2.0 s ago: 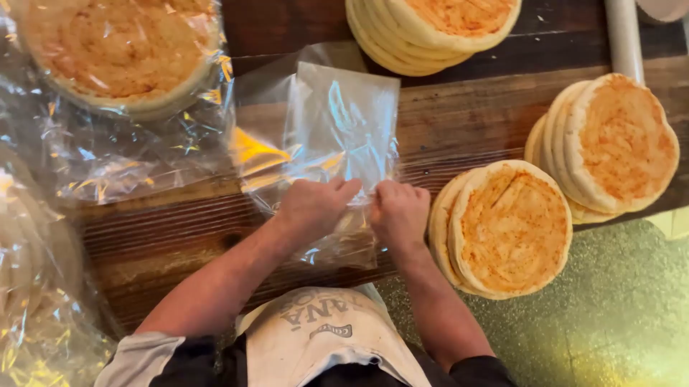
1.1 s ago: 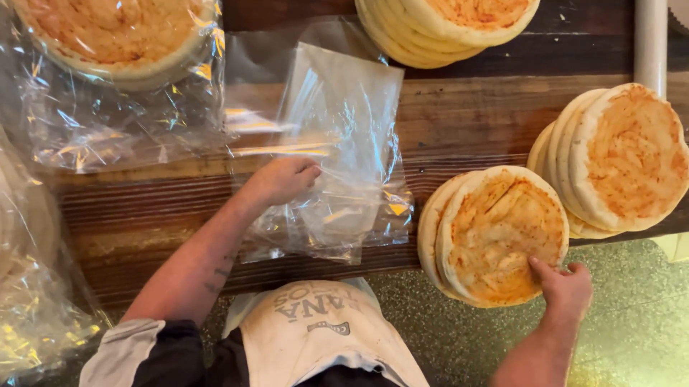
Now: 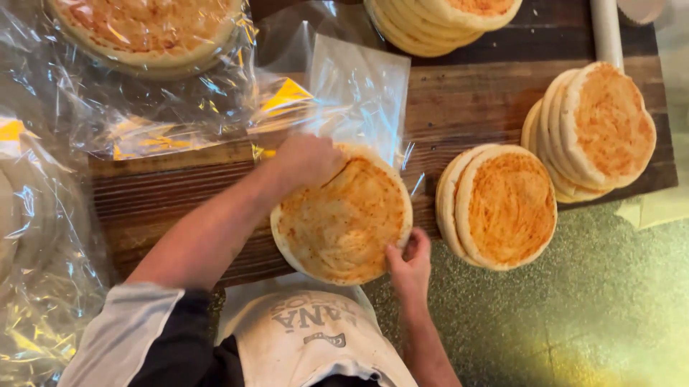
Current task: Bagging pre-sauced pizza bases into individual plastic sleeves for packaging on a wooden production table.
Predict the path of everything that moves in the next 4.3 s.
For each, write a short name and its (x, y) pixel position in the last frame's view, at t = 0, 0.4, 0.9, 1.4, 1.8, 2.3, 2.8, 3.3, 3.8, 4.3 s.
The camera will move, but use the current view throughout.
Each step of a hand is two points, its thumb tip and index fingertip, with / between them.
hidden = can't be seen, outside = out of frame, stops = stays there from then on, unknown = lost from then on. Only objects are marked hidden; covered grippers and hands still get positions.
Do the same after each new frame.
sauced pizza base: (342, 215) (347, 212) (367, 189) outside outside outside outside stops
clear plastic sleeve: (323, 113) (341, 117) (376, 183) outside outside (151, 5) (175, 44) stops
left hand: (337, 162)/(337, 161) (273, 186)/(270, 178) (302, 246)/(310, 237) outside (8, 33)/(20, 52) (185, 58)/(173, 12) (373, 225)/(376, 199) (382, 210)/(377, 207) (392, 195)/(384, 196) (366, 175)/(367, 173)
right hand: (390, 244)/(416, 227) (412, 175)/(416, 176) (464, 231)/(462, 223) outside (303, 49)/(293, 51) (325, 191)/(340, 150) (404, 153)/(400, 145) (408, 235)/(404, 231) (401, 203)/(395, 202) (393, 182)/(389, 213)

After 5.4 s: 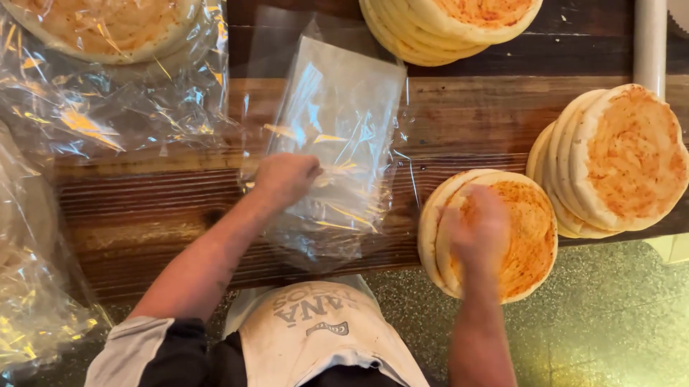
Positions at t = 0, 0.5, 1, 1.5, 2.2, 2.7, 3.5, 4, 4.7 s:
sauced pizza base: (504, 236) (504, 243) (369, 254) (322, 233) (311, 211) (214, 94) outside outside outside
clear plastic sleeve: (328, 145) (335, 144) (307, 120) (321, 131) (309, 200) (88, 87) outside (116, 53) (116, 53)
clear plastic sleeve: hidden hidden hidden hidden hidden hidden (312, 157) (327, 141) (336, 140)
left hand: (316, 171)/(310, 176) (342, 151)/(345, 160) (341, 151)/(343, 157) (246, 187)/(245, 178) (252, 289)/(250, 297) outside (161, 60)/(135, 5) (327, 219)/(332, 197) (347, 205)/(341, 204)
right hand: (451, 208)/(464, 197) (538, 259)/(550, 263) (422, 270)/(439, 255) (394, 202)/(398, 202) (386, 283)/(391, 289) outside (296, 183)/(301, 150) (353, 152)/(355, 132) (379, 213)/(373, 213)

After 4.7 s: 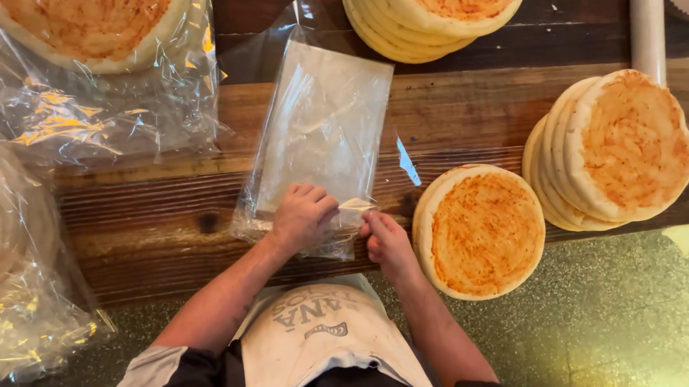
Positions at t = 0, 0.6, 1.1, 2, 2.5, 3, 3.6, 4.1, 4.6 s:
sauced pizza base: (482, 233) (482, 233) (482, 233) (482, 237) (467, 254) (320, 226) (323, 224) (348, 263) outside
clear plastic sleeve: (323, 145) (319, 143) (308, 142) (307, 129) (305, 136) (296, 107) (313, 141) (339, 262) hidden
left hand: (337, 210)/(331, 208) (331, 193)/(332, 195) (337, 182)/(341, 169) (320, 168)/(318, 165) (325, 184)/(326, 174) (299, 175)/(303, 175) (250, 223)/(244, 223) (124, 315)/(159, 297) unknown
right hand: (369, 216)/(364, 217) (361, 197)/(354, 225) (353, 187)/(359, 172) (519, 264)/(536, 262) (514, 322)/(545, 294) (376, 246)/(399, 237) (398, 203)/(402, 204) (462, 274)/(468, 236) outside

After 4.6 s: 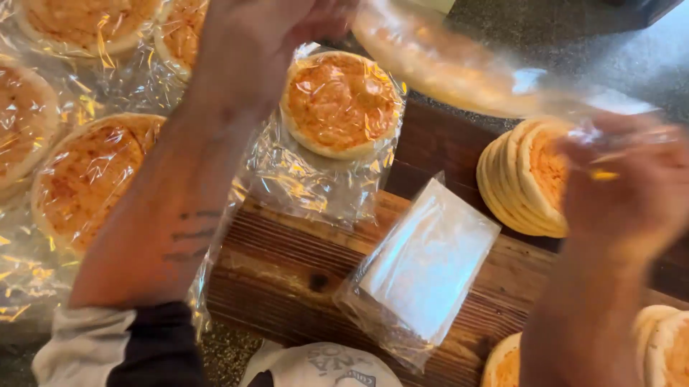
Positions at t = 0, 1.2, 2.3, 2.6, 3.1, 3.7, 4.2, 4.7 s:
sauced pizza base: (452, 62) (335, 119) stops
clear plastic sleeve: (474, 70) (331, 153) stops
clear plastic sleeve: hidden (431, 264) (421, 254) (422, 251) (450, 324) (483, 312) (451, 270) (451, 265)
stack of clear plastic sleeves: (425, 263) (429, 256) (416, 246) (413, 240) (417, 241) stops
left hand: outside/(314, 9) (390, 320)/(397, 293) (402, 325)/(404, 289) (397, 321)/(403, 282) (429, 313)/(439, 296) (469, 295)/(479, 292) (467, 299)/(489, 279) (472, 349)/(468, 334)
right hand: (610, 158)/(624, 146) (447, 303)/(441, 286) (415, 313)/(432, 287) (421, 298)/(428, 299) outside/(446, 386) (553, 361)/(562, 337) (470, 341)/(468, 345) (462, 337)/(462, 343)

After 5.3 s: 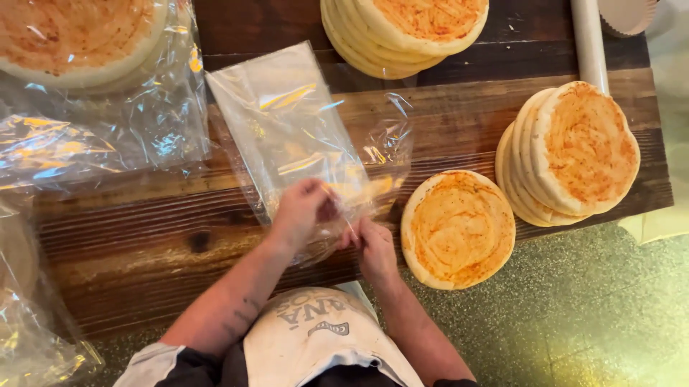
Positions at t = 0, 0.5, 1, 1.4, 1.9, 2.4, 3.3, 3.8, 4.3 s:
sauced pizza base: (458, 229) (458, 229) (458, 229) (453, 234) (452, 250) (340, 227) (345, 234) (414, 179) outside
clear plastic sleeve: (323, 167) (303, 156) (292, 148) (312, 145) (315, 140) (301, 112) (341, 210) (420, 159) outside
left hand: (330, 188)/(333, 189) (343, 208)/(347, 194) (293, 192)/(297, 191) (331, 182)/(326, 179) (349, 183)/(338, 181) (316, 183)/(317, 182) (279, 263)/(273, 271) (125, 117)/(123, 167) unknown
right hand: (354, 221)/(354, 250) (358, 211)/(365, 199) (378, 215)/(395, 188) (487, 257)/(504, 256) (511, 297)/(528, 277) (389, 253)/(418, 235) (415, 269)/(412, 270) (568, 100)/(613, 99) outside

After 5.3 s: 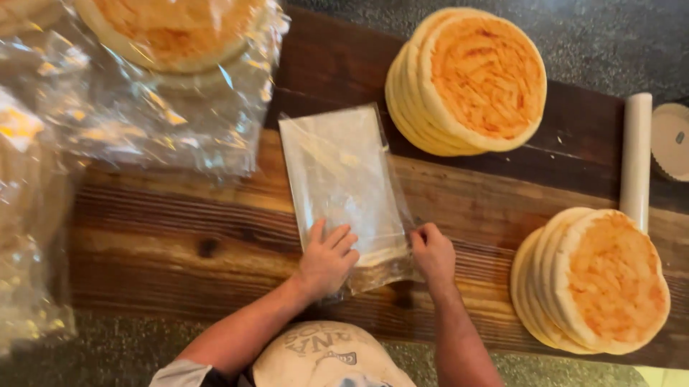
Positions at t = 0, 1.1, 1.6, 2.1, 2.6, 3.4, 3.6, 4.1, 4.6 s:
clear plastic sleeve: (350, 199) (363, 204) (434, 331) (447, 250) (380, 249) (360, 194) (358, 202) (345, 190) (353, 188)
left hand: (353, 269)/(353, 252) (339, 266)/(330, 227) (383, 262)/(398, 243) (416, 301)/(439, 226) (373, 216)/(393, 195) (357, 201)/(363, 210) (391, 215)/(387, 213) (282, 217)/(288, 212) (348, 231)/(343, 231)
right hand: (412, 236)/(414, 236) (357, 275)/(358, 274) outside/(447, 366) (488, 204)/(497, 198) (453, 237)/(451, 236) (392, 265)/(385, 282) (396, 272)/(422, 255) (417, 251)/(419, 254) (513, 133)/(531, 140)

